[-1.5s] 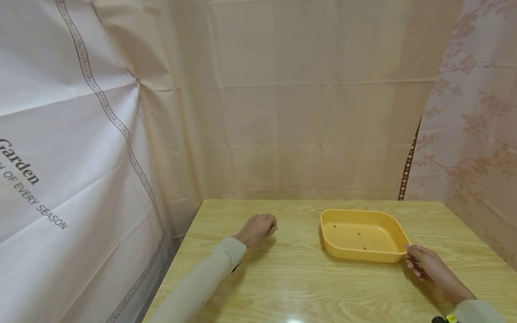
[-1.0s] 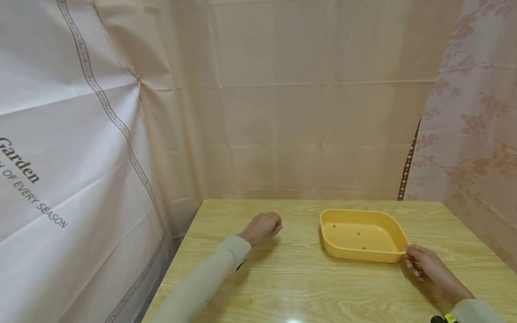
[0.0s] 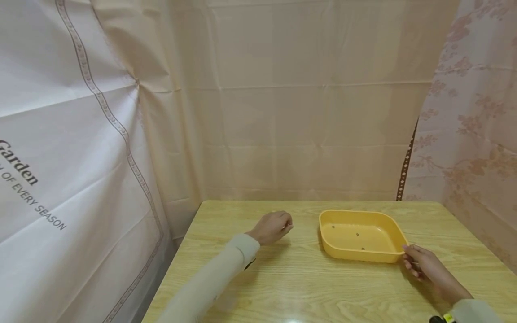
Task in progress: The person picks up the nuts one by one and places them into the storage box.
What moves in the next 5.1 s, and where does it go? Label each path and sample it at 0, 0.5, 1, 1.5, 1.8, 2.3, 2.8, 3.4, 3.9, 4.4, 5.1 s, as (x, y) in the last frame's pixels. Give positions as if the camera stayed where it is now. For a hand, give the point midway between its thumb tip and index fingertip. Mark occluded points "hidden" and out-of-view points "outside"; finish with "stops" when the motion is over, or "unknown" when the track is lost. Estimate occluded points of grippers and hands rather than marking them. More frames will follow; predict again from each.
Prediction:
small metal nut: (292, 227) (299, 226) (306, 227) (313, 229) hidden hidden hidden hidden (350, 236) stops
left hand: (293, 226) (299, 226) (306, 226) (313, 229) (318, 230) (324, 236) (329, 239) (331, 241) (330, 240) (306, 236) (270, 238)

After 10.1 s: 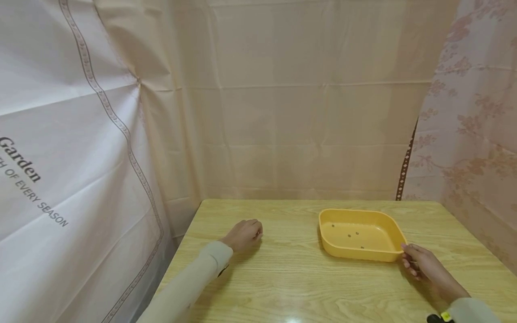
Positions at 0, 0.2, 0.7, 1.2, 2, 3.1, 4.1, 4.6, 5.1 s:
left hand: (262, 234) (264, 233) (271, 230) (278, 231) (287, 230) (303, 230) (317, 228) (325, 232) (330, 235)

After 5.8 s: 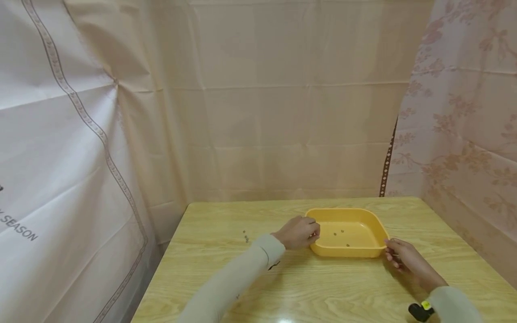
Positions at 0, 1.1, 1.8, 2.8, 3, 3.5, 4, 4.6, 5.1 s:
left hand: (318, 236) (304, 234) (274, 236) (242, 239) (244, 238) (245, 242) (243, 239) stops

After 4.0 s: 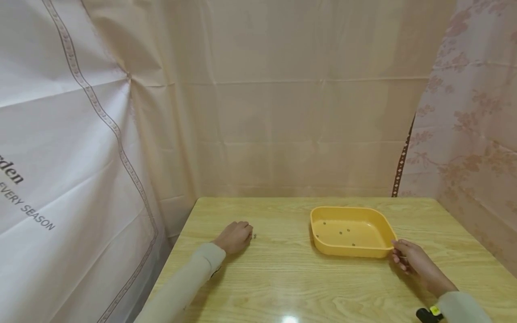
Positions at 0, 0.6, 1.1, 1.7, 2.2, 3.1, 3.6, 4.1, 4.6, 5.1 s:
left hand: (251, 235) (249, 235) (249, 235) (250, 235) (252, 233) (260, 227) (266, 225) (274, 223) (282, 222) (289, 222)

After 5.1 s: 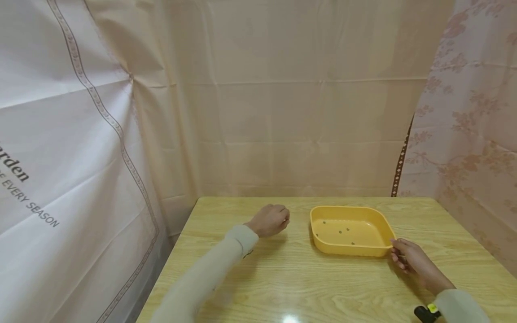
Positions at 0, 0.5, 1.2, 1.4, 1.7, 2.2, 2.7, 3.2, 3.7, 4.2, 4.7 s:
left hand: (288, 221) (296, 220) (306, 222) (311, 224) (317, 230) (321, 234) (321, 235) (319, 234) (302, 231) (283, 230) (262, 228)

